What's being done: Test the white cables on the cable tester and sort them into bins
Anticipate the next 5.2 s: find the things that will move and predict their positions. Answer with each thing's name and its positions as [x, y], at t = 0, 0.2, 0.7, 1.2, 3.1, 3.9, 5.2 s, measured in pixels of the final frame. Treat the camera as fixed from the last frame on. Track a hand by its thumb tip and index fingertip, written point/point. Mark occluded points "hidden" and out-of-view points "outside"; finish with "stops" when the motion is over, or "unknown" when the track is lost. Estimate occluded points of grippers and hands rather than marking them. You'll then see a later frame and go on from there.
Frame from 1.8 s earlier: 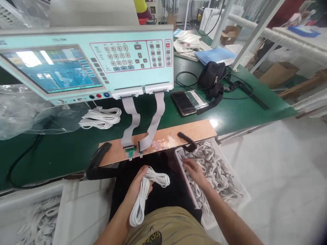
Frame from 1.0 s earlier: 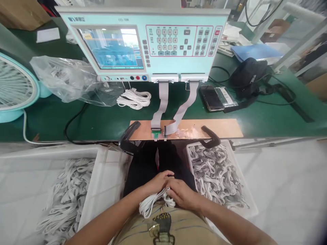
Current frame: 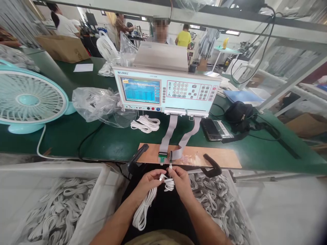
coiled white cable: [144, 209] [146, 209] [151, 203] [155, 201] [165, 213] [160, 218] [167, 193]
left hand: [163, 182]/[166, 173] [163, 178]/[164, 174] [164, 170]/[165, 178] [162, 168]/[162, 177] [176, 179]/[174, 184] unknown
right hand: [170, 169]/[169, 175] [169, 168]/[168, 173] [169, 167]/[170, 174] [169, 167]/[169, 172] [215, 182]/[212, 183] [162, 217]/[157, 208] [172, 183]/[172, 188]

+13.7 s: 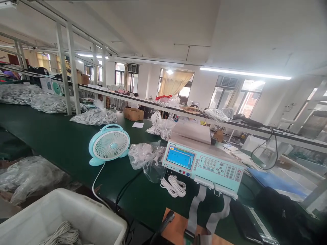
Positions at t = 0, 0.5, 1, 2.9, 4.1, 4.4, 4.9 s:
coiled white cable: hidden hidden [153, 179] [146, 235] outside outside outside
coiled white cable: hidden hidden [140, 196] hidden outside outside outside

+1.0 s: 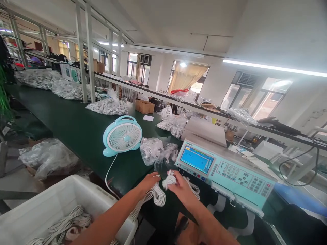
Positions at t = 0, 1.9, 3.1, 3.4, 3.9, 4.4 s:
coiled white cable: [170, 181] outside outside outside outside outside
coiled white cable: [153, 195] hidden outside outside outside outside
left hand: [161, 177]/[162, 175] [171, 202]/[167, 212] outside outside outside outside
right hand: [170, 186]/[168, 174] [168, 218]/[167, 227] outside outside outside outside

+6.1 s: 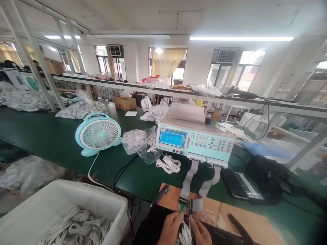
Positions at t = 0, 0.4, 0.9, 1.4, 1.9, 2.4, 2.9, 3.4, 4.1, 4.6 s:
coiled white cable: [185, 234] outside hidden hidden hidden hidden hidden hidden hidden hidden
coiled white cable: hidden outside outside outside outside outside [189, 243] outside [190, 244] [191, 244]
left hand: [185, 210]/[182, 224] [193, 235]/[192, 240] [193, 235]/outside outside outside outside [184, 231]/[188, 232] [187, 223]/[186, 236] [184, 216]/[184, 230] [184, 217]/[186, 228]
right hand: [191, 217]/[189, 225] [197, 236]/outside outside outside outside outside [192, 224]/[190, 232] [193, 219]/[192, 231] stops

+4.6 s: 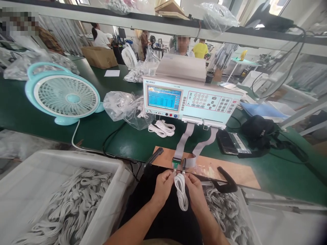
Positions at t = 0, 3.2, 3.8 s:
coiled white cable: [181, 191] [178, 206] hidden
bunch of coiled white cables: hidden [169, 202] [186, 220]
left hand: [176, 173]/[178, 180] [178, 182]/[176, 181] [190, 195]/[189, 197]
right hand: [183, 174]/[182, 181] [181, 179]/[181, 186] [211, 210]/[209, 200]

